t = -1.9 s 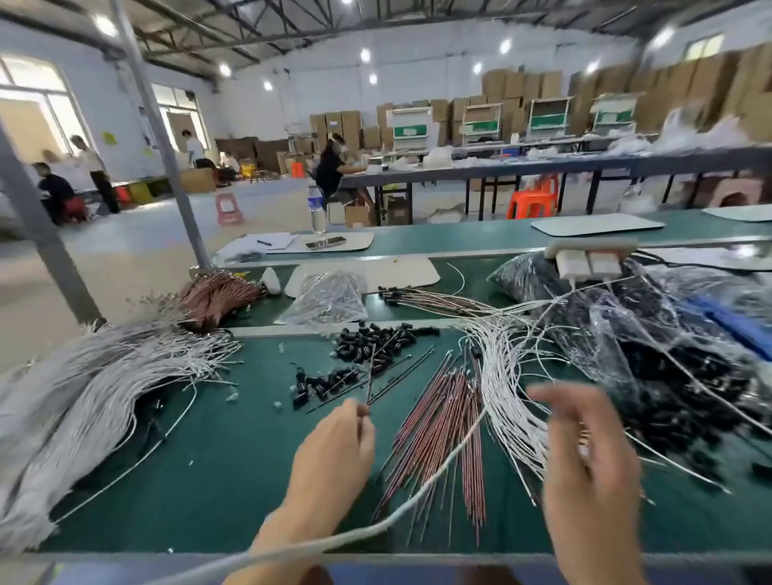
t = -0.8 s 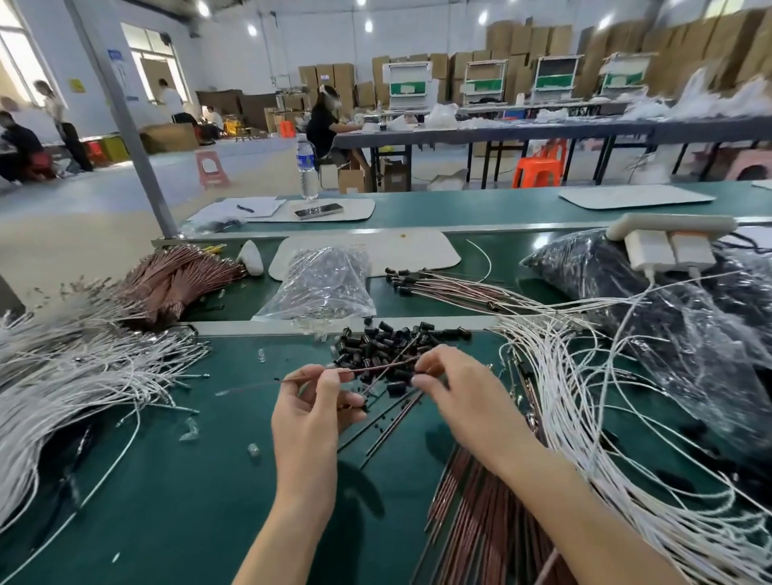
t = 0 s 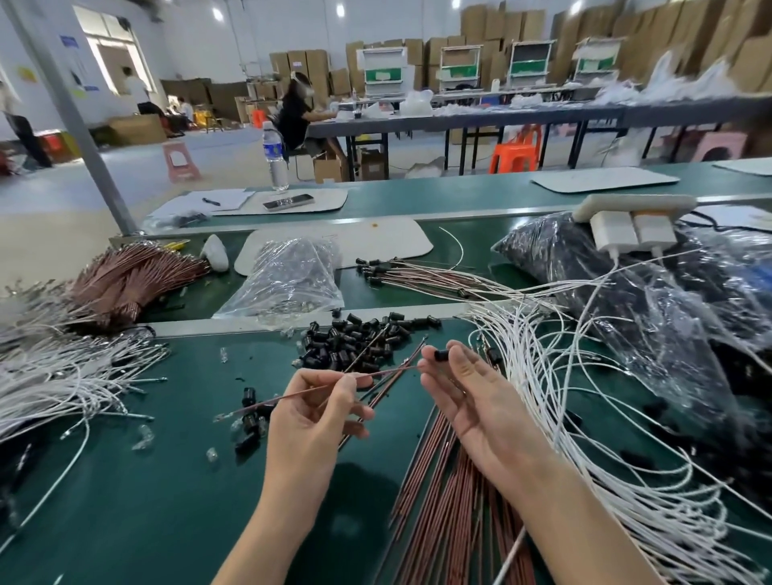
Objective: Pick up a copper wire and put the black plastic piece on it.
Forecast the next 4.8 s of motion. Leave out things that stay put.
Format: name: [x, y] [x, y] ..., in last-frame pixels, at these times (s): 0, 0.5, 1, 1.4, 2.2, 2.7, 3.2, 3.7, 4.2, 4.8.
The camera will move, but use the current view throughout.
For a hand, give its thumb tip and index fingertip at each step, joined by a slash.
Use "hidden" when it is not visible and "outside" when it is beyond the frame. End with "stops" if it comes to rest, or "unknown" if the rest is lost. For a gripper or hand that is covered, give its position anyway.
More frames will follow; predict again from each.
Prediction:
copper wire: [318, 388] [314, 388] [319, 389] [358, 392] [554, 330] [658, 334] [600, 320] [495, 327] [521, 323] [510, 335]
black plastic piece: [442, 356] [439, 358] [430, 363] [402, 380] [548, 331] [605, 341] [566, 334] [470, 359] [485, 351] [483, 353]
white wire: hidden hidden hidden hidden hidden [515, 386] [461, 380] [366, 365] [293, 397] [283, 412]
left hand: [351, 380]/[349, 385] [347, 380]/[346, 385] [350, 381]/[349, 386] [379, 391]/[380, 393] [408, 403]/[410, 405] [509, 376]/[492, 395] [449, 286]/[425, 317] [362, 287]/[358, 319] [276, 365]/[290, 388] [388, 440]/[387, 437]
right hand: [448, 354]/[438, 346] [448, 355]/[438, 348] [438, 360]/[423, 352] [408, 374]/[401, 362] [551, 331]/[548, 306] [618, 342]/[617, 326] [572, 333]/[573, 321] [475, 359]/[461, 348] [493, 347]/[486, 335] [489, 350]/[482, 336]

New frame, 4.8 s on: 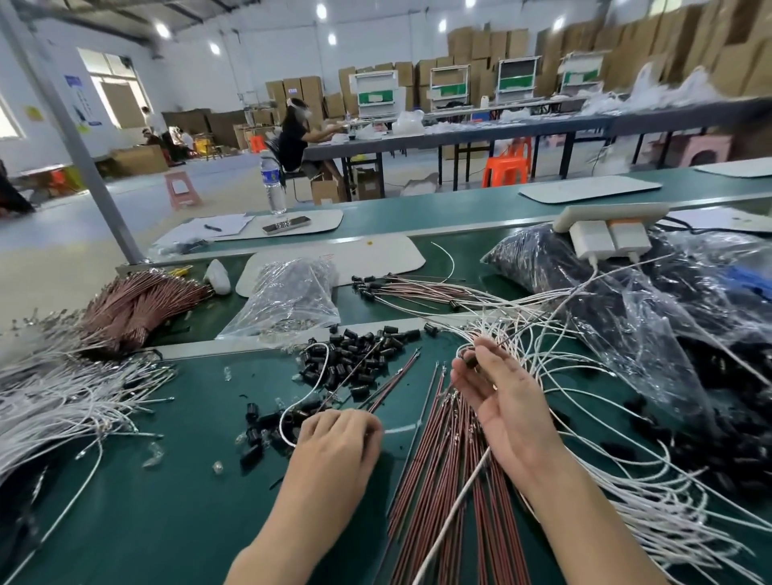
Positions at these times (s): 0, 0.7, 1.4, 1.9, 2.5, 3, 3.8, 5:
copper wire: [495, 340] [443, 329] [457, 355] [482, 347] [487, 355] [481, 371] [441, 372] [460, 377]
black plastic piece: [470, 358] [428, 388] [436, 377] [437, 370] [427, 373] [413, 385] [381, 383] [413, 392]
white wire: [286, 422] [299, 422] [305, 422] [302, 428] [304, 429] [310, 432] [315, 403] [451, 371]
left hand: [385, 445]/[385, 442] [388, 394]/[388, 392] [396, 398]/[400, 401] [394, 404]/[395, 414] [395, 398]/[400, 404] [389, 394]/[398, 401] [377, 389]/[380, 374] [401, 409]/[409, 373]
right hand: [475, 355]/[469, 342] [426, 374]/[411, 371] [439, 368]/[425, 364] [446, 372]/[432, 351] [439, 373]/[425, 360] [423, 374]/[413, 370] [482, 345]/[474, 347] [423, 367]/[400, 369]

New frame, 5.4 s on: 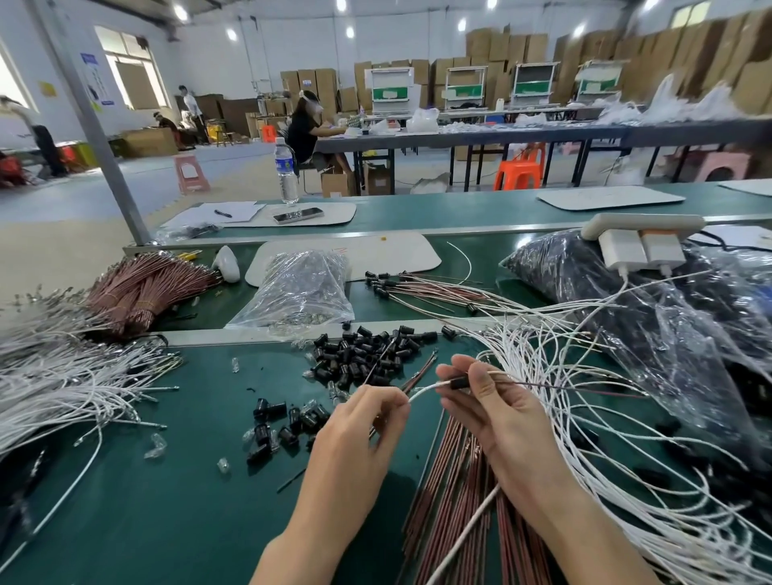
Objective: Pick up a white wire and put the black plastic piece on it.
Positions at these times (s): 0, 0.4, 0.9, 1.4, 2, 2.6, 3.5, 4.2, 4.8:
copper wire: [519, 385] [511, 379] [500, 374] [512, 361] [512, 362] [508, 355] [509, 347] [494, 341] [499, 339]
black plastic piece: [460, 382] [449, 392] [442, 398] [453, 386] [465, 383] [464, 380] [465, 376] [460, 372] [469, 370]
white wire: [495, 373] [489, 376] [482, 365] [484, 360] [494, 354] [489, 352] [490, 347] [482, 337] [492, 344]
left hand: [408, 411]/[409, 409] [411, 408]/[414, 396] [418, 417]/[425, 404] [421, 413]/[427, 400] [405, 402]/[420, 404] [410, 409]/[422, 415] [422, 416]/[431, 422] [412, 409]/[421, 421] [409, 400]/[420, 404]
right hand: [476, 366]/[449, 359] [464, 368]/[435, 367] [455, 373]/[431, 377] [437, 390]/[436, 378] [438, 396]/[445, 374] [437, 392]/[443, 370] [435, 389]/[450, 364] [447, 389]/[438, 357] [431, 399]/[422, 386]

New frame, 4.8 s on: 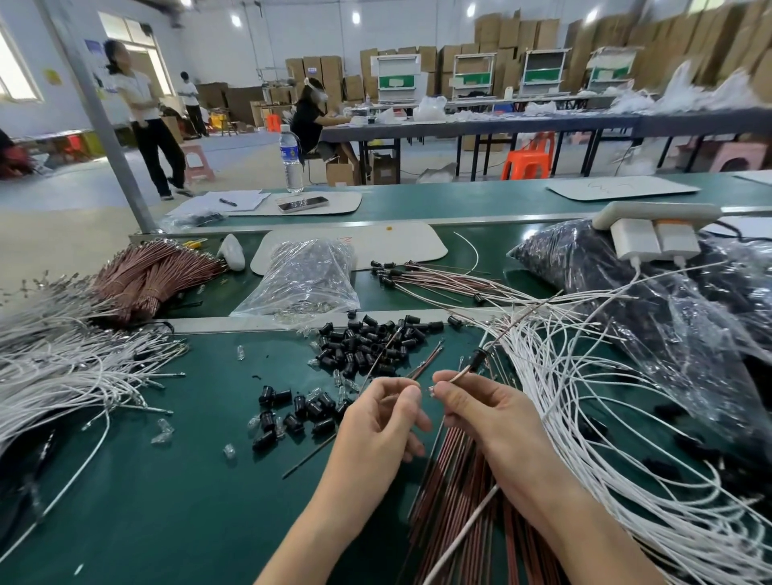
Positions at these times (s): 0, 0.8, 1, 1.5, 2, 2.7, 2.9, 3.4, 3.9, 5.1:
copper wire: [509, 328] [481, 345] [490, 345] [510, 336] [507, 339] [497, 343] [498, 344] [496, 344] [496, 344] [495, 337]
black plastic piece: [478, 359] [462, 360] [468, 366] [496, 348] [494, 350] [482, 352] [481, 353] [481, 353] [481, 354] [467, 354]
white wire: [502, 333] [484, 333] [489, 334] [519, 333] [515, 333] [503, 335] [503, 337] [501, 337] [500, 336] [490, 332]
left hand: [415, 389]/[427, 393] [417, 400]/[426, 408] [417, 401]/[427, 406] [296, 338]/[310, 320] [342, 333]/[349, 359] [430, 391]/[436, 376] [428, 394]/[432, 376] [425, 394]/[430, 371] [421, 399]/[426, 377] [421, 399]/[425, 384]
right hand: [438, 387]/[429, 375] [427, 394]/[417, 387] [427, 393]/[419, 394] [461, 368]/[445, 365] [455, 368]/[442, 368] [446, 372]/[432, 374] [446, 374]/[433, 377] [445, 373]/[430, 375] [444, 377]/[428, 375] [476, 358]/[460, 357]

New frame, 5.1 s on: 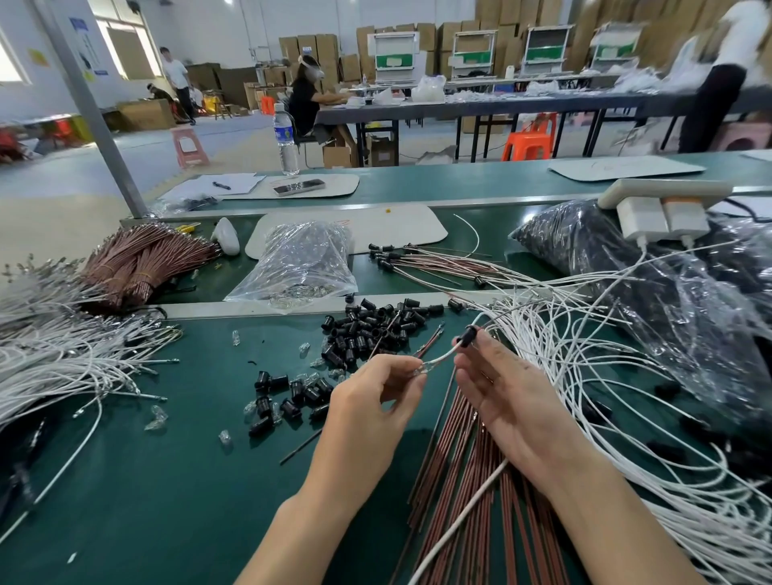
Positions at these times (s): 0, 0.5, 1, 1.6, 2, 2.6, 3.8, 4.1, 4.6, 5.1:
copper wire: [497, 318] [505, 324] [511, 332] [494, 345] [499, 356] [491, 363] [502, 367] [502, 366] [505, 363] [510, 361]
black plastic piece: [468, 337] [472, 340] [467, 345] [437, 359] [426, 368] [408, 376] hidden hidden hidden [424, 359]
white wire: [492, 314] [499, 317] [496, 315] [472, 330] [474, 328] [488, 323] [484, 329] [494, 332] [486, 326] [491, 323]
left hand: [420, 383]/[424, 367] [433, 386]/[435, 379] [423, 381]/[424, 375] [421, 381]/[424, 370] [412, 382]/[418, 361] [427, 382]/[420, 377] [407, 364]/[409, 391] [399, 361]/[404, 386] [399, 364]/[414, 385] [408, 361]/[409, 341]
right hand: [477, 341]/[461, 340] [480, 339]/[465, 335] [486, 335]/[487, 337] [451, 349]/[433, 346] [442, 357]/[422, 357] [425, 376]/[427, 371] [418, 376]/[428, 378] [417, 378]/[424, 382] [426, 371]/[429, 373] [457, 351]/[455, 342]

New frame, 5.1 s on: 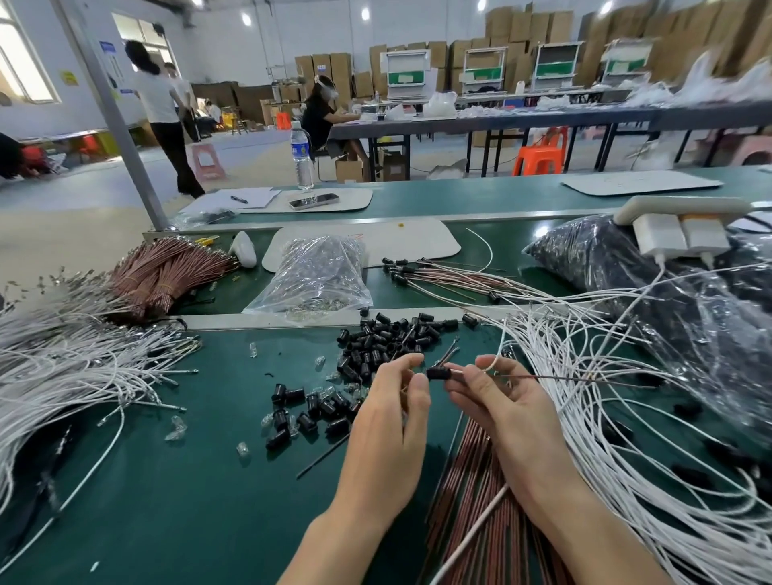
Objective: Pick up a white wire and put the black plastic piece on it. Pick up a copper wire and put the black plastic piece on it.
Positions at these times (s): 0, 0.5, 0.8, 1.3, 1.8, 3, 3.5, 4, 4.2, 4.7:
copper wire: [525, 378] [481, 372] [416, 302] [452, 280] stops
black plastic piece: [438, 374] [388, 376] [305, 299] [392, 272] stops
white wire: [504, 338] [507, 348] [542, 300] [533, 300] stops
copper wire: [437, 363] [437, 363] [437, 363] [437, 363] [441, 404] [276, 338] [314, 342] [383, 368] [393, 370] [367, 364]
left hand: [425, 378]/[426, 357] [404, 387]/[405, 369] [326, 294]/[329, 273] [389, 297]/[384, 286] [381, 416]/[391, 392] [342, 377]/[356, 383] [346, 377]/[362, 378] [373, 391]/[385, 379] [371, 390]/[383, 378] [353, 375]/[362, 359]
right hand: [474, 368]/[471, 359] [512, 355]/[497, 351] [552, 285]/[542, 274] [517, 289]/[503, 287] [465, 391]/[458, 370] [408, 385]/[401, 366] [424, 353]/[422, 346] [401, 380]/[385, 378] [391, 394]/[381, 390] [422, 370]/[407, 360]

